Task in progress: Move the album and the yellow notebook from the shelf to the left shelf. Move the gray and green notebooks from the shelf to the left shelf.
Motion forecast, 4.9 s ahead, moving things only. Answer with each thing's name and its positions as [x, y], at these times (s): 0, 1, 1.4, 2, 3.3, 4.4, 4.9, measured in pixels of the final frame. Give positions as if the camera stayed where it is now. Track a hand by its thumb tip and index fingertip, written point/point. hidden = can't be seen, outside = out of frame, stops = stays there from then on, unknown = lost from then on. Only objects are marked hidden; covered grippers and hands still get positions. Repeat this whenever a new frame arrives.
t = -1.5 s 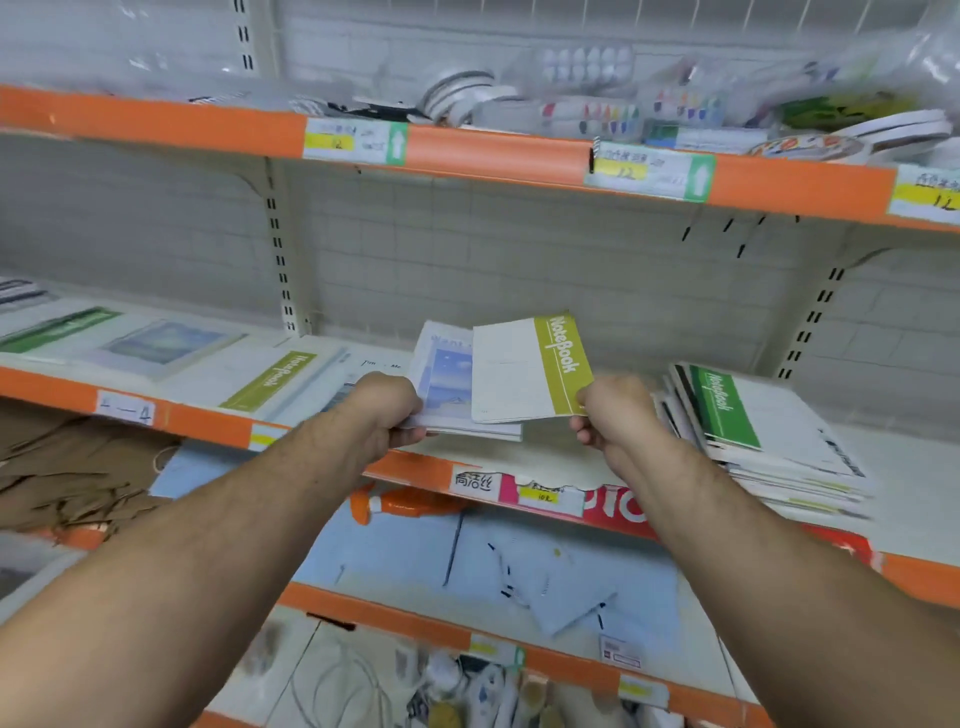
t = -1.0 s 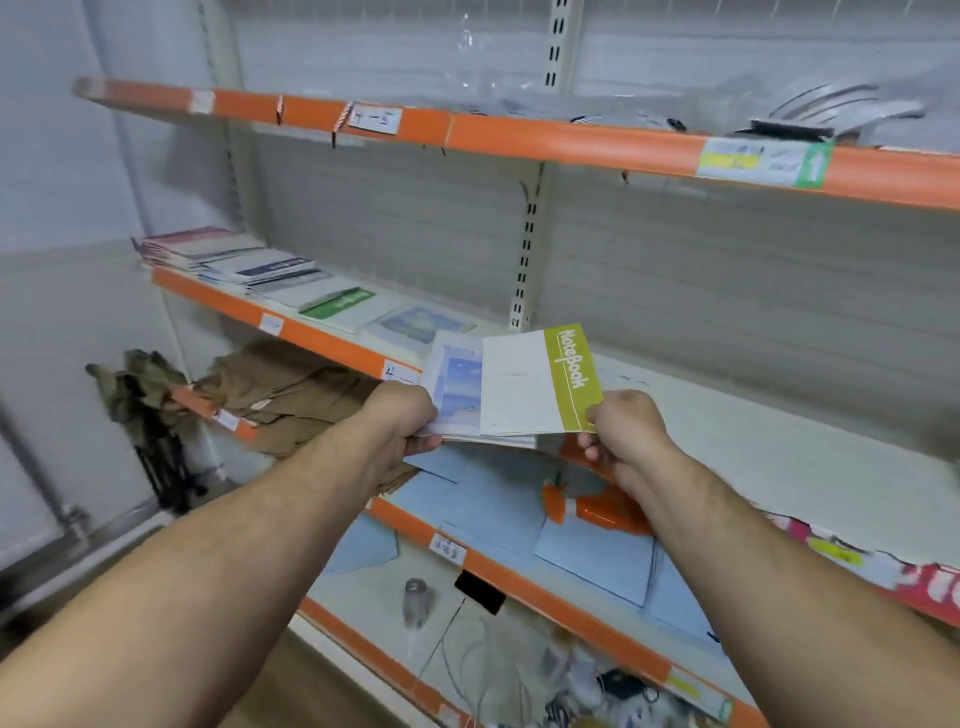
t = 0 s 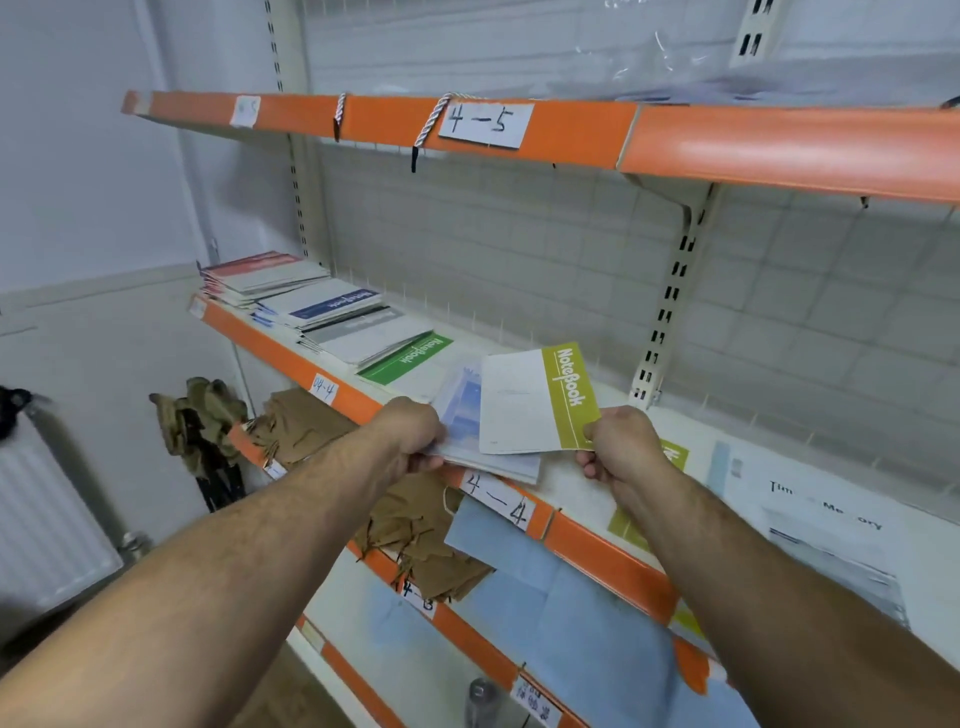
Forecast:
pale blue album: [473, 420] [507, 398] stops
yellow and white notebook: [535, 399] [588, 410] [590, 413] [638, 472] [620, 462] stops
left hand: [436, 436]/[438, 432] [472, 388]/[462, 370] [471, 392]/[466, 365] [552, 408]/[560, 377] [680, 508]/[706, 460] unknown
right hand: [598, 437]/[585, 426] [596, 437]/[591, 427] [599, 446]/[596, 430] [681, 511]/[658, 508] [688, 544]/[764, 544] unknown

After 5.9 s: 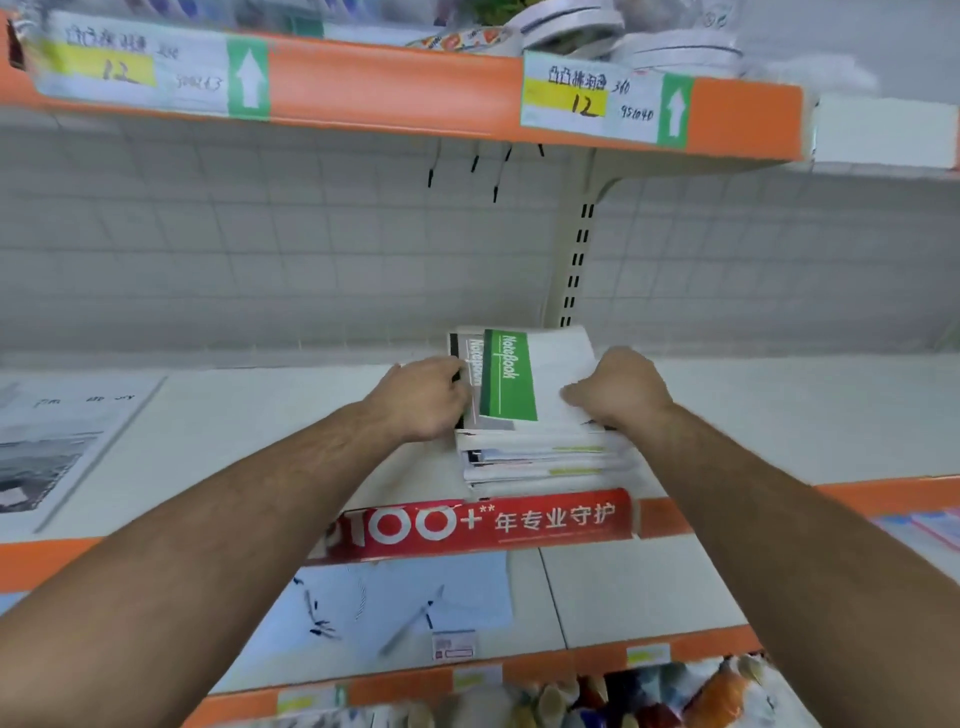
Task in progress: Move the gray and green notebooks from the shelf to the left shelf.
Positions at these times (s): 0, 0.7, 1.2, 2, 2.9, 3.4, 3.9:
gray and white notebook: [470, 375] [484, 382] [456, 380] [375, 404] outside outside outside
green and white notebook: [537, 374] [566, 369] [593, 362] [470, 390] [52, 500] outside outside
left hand: [464, 379]/[460, 386] [425, 391]/[427, 397] [391, 384]/[408, 392] [321, 421]/[344, 421] outside outside outside
right hand: [572, 393]/[591, 395] [621, 374]/[619, 372] [650, 381]/[633, 381] [521, 416]/[515, 406] [129, 517]/[104, 516] outside outside

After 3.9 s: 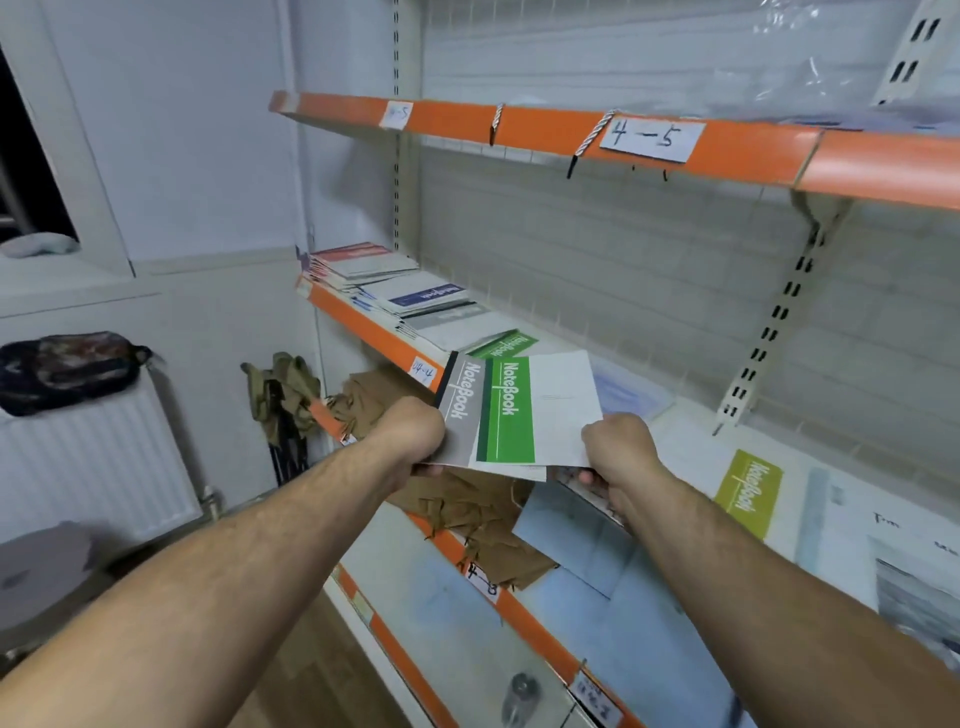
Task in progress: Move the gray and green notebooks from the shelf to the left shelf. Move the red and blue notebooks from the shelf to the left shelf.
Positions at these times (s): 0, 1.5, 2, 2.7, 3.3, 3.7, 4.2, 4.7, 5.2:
gray and white notebook: [478, 413] [442, 312] [445, 311] [445, 311] [445, 311] [445, 311] [445, 311] hidden hidden
green and white notebook: [537, 408] [519, 345] [525, 351] [533, 377] [535, 375] [535, 375] [535, 375] [535, 375] hidden
left hand: [427, 425]/[446, 427] [425, 309]/[431, 302] [433, 309]/[442, 302] [456, 318]/[465, 311] [462, 319]/[467, 310] [493, 334]/[514, 310] [533, 433]/[579, 409] [718, 649]/[792, 603] outside
right hand: [595, 440]/[575, 437] [511, 339]/[504, 335] [514, 347]/[506, 339] [533, 363]/[534, 359] [519, 364]/[531, 363] [496, 356]/[546, 348] [522, 448]/[598, 460] [706, 694]/outside outside

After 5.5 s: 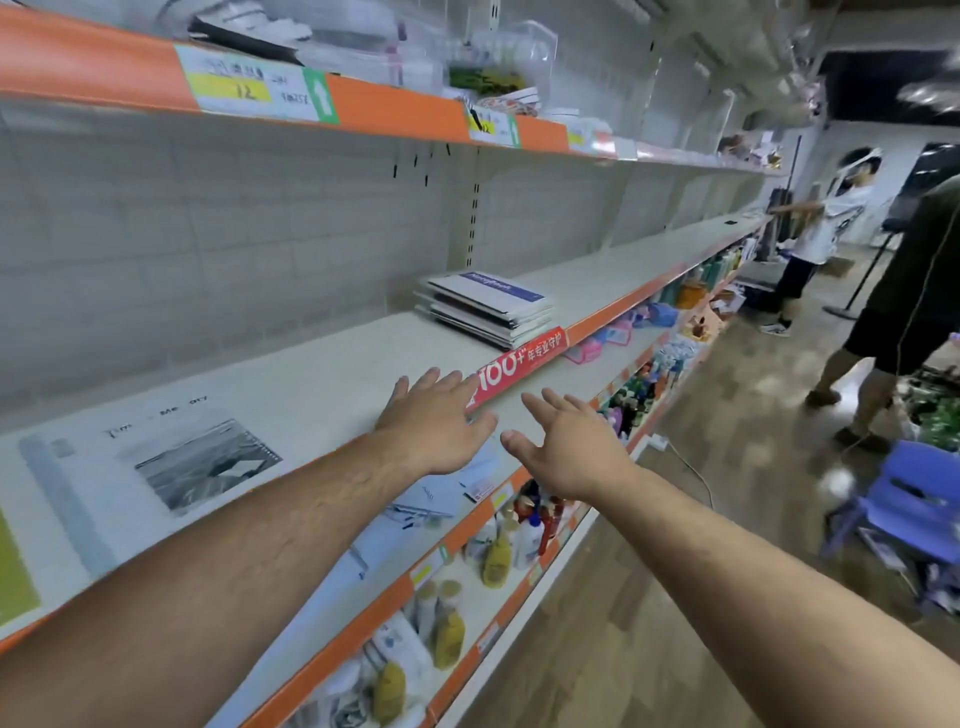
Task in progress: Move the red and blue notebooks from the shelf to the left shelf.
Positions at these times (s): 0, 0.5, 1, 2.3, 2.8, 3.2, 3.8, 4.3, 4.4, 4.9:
blue and white notebook: [489, 293] [489, 293] [489, 293] [511, 281] [506, 284] [495, 282] [501, 280] [503, 284] [499, 285] [492, 294]
left hand: [490, 406]/[475, 367] [504, 325]/[489, 305] [497, 289]/[475, 301] [501, 291]/[478, 293] [479, 304]/[479, 308] [476, 295]/[488, 294] [484, 293]/[482, 291] [471, 288]/[474, 299] [476, 287]/[480, 298] [483, 312]/[482, 309]
right hand: [504, 429]/[527, 386] [515, 338]/[530, 318] [523, 279]/[532, 281] [540, 275]/[547, 273] [529, 278]/[536, 279] [517, 282]/[522, 278] [520, 277]/[530, 271] [523, 281]/[530, 275] [522, 278]/[526, 278] [523, 282]/[525, 287]

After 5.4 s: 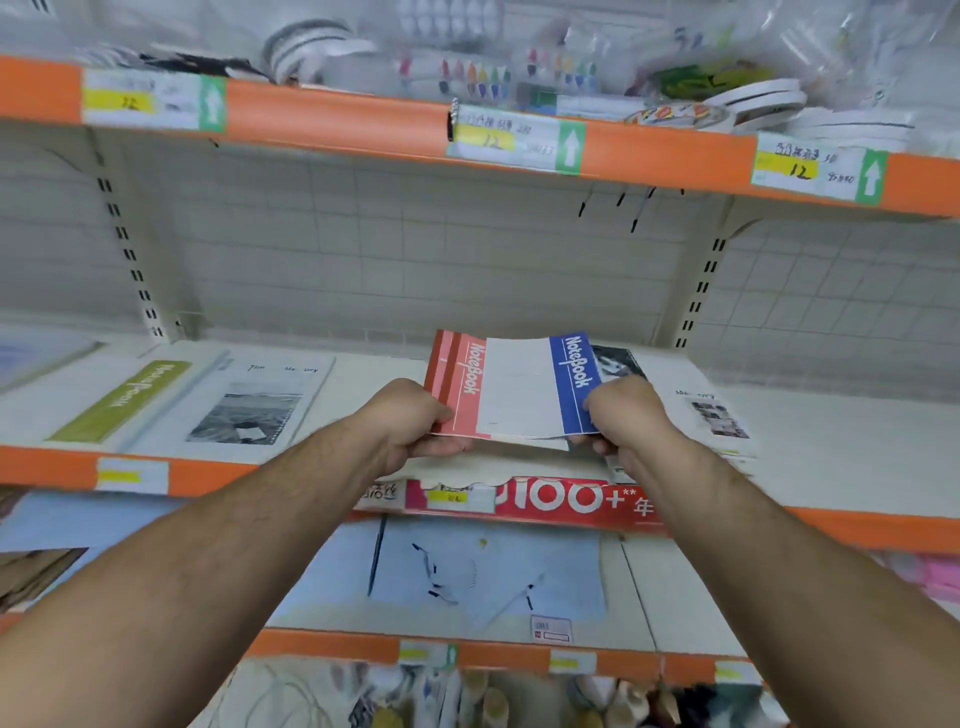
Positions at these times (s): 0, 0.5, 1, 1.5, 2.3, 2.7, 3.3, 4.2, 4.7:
red and white notebooks: [480, 387] [151, 429] outside outside outside outside outside outside outside
blue and white notebook: [540, 387] [193, 423] outside outside outside outside outside outside outside
left hand: [446, 416]/[457, 411] [106, 471]/[109, 462] outside outside outside outside outside outside outside
right hand: [591, 399]/[590, 401] [297, 438]/[278, 436] [4, 447]/outside outside outside outside outside outside outside

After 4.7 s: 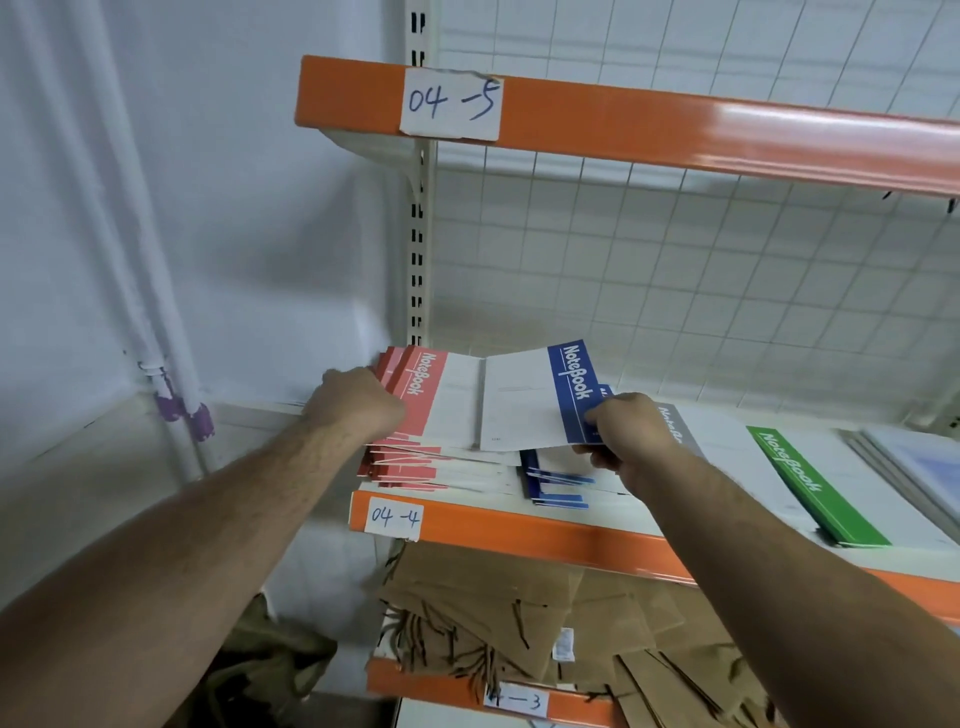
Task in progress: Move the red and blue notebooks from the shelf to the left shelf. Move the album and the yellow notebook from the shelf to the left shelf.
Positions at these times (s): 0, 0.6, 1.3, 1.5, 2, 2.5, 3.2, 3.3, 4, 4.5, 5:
blue and white notebook: [540, 396] [606, 426] [597, 419] [597, 419] [597, 419] hidden hidden hidden hidden hidden hidden
left hand: [408, 401]/[376, 399] [531, 410]/[500, 369] [603, 416]/[572, 369] [660, 441]/[640, 392] outside outside outside outside outside outside outside
right hand: [591, 412]/[590, 411] [647, 433]/[646, 438] [629, 438]/[651, 407] [670, 458]/[693, 422] outside outside outside outside outside outside outside

